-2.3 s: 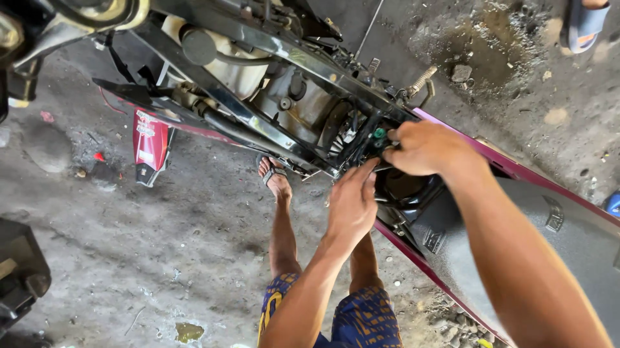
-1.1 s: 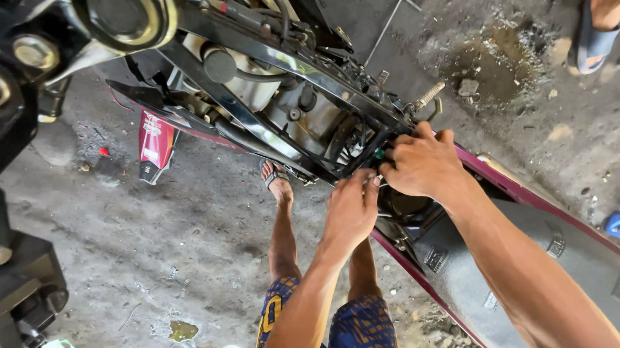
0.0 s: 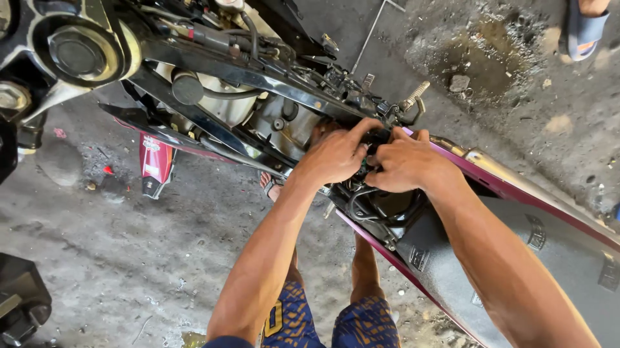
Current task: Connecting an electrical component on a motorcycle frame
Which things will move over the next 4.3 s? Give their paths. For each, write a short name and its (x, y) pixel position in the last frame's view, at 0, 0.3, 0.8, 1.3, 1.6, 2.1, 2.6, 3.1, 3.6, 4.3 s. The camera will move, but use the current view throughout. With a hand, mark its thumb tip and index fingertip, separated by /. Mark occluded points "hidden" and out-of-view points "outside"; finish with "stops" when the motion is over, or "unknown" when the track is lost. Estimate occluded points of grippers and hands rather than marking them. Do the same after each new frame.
left hand: (365, 150)/(380, 127) (357, 172)/(362, 154) (372, 189)/(372, 191) (363, 184)/(357, 187) (374, 186)/(362, 186) (359, 188)/(355, 183) (358, 192)/(350, 179) (363, 193)/(359, 180) (329, 199)/(314, 187) (328, 194)/(326, 189)
right hand: (365, 178)/(377, 173) (367, 179)/(378, 173) (368, 168)/(374, 153) (374, 165)/(373, 153) (376, 164)/(378, 153) (379, 159)/(382, 155) (381, 156)/(384, 155) (373, 177)/(382, 176) (380, 89)/(372, 102) (372, 164)/(385, 165)

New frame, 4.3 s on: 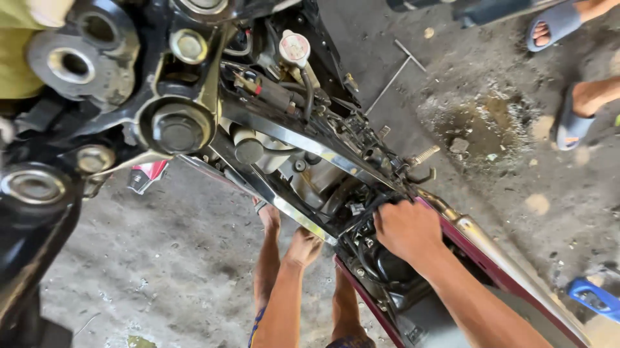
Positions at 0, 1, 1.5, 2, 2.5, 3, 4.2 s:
left hand: (319, 233)/(318, 227) (322, 237)/(325, 228) (348, 233)/(341, 208) (350, 202)/(356, 194) (361, 199)/(361, 190) (360, 199)/(359, 190) (363, 208)/(360, 201)
right hand: (378, 231)/(389, 232) (368, 229)/(379, 225) (363, 228)/(373, 222) (364, 227)/(374, 224) (364, 225)/(374, 223) (359, 225)/(373, 223) (365, 221)/(372, 224)

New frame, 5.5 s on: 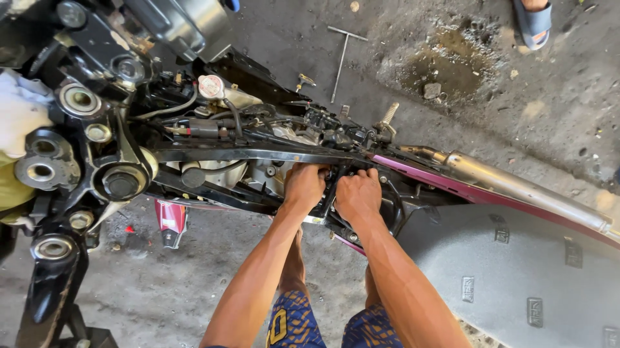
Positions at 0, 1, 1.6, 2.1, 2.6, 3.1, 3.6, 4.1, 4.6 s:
left hand: (324, 173)/(327, 170) (329, 174)/(331, 170) (325, 176)/(328, 174) (325, 178)/(327, 176) (323, 183)/(316, 183) (319, 178)/(311, 176) (329, 179)/(329, 177) (335, 178)/(330, 175) (327, 175)/(331, 169)

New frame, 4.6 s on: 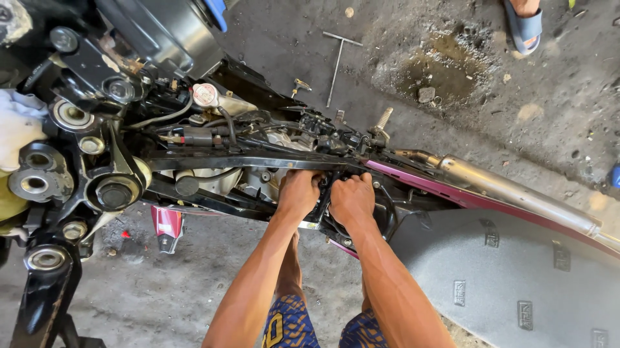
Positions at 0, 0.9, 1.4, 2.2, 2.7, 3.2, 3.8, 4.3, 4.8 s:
left hand: (321, 181)/(325, 176) (312, 187)/(311, 184) (324, 183)/(324, 179) (323, 186)/(324, 180) (322, 187)/(318, 187) (319, 188)/(313, 188) (311, 187)/(301, 186) (307, 181)/(298, 185) (330, 229)/(332, 232)

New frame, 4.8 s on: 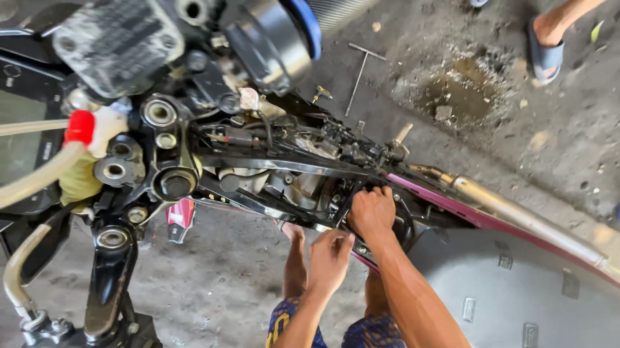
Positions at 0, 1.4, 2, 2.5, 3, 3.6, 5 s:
left hand: (350, 234)/(351, 238) (347, 223)/(351, 218) (334, 224)/(334, 226) (333, 228)/(330, 233) (336, 227)/(333, 230) (342, 221)/(337, 223) (336, 227)/(335, 229)
right hand: (355, 213)/(361, 213) (363, 211)/(364, 207) (371, 203)/(376, 197) (352, 216)/(368, 216) (354, 212)/(360, 211) (354, 210)/(359, 206) (355, 211)/(366, 212)

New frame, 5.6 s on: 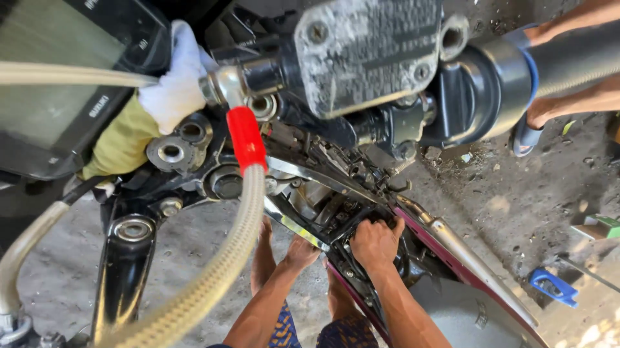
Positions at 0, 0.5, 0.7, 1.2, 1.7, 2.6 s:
right hand: (358, 233)/(365, 238) (359, 231)/(364, 238) (359, 231)/(365, 236) (359, 223)/(367, 233) (365, 232)/(367, 237) (375, 221)/(387, 210)

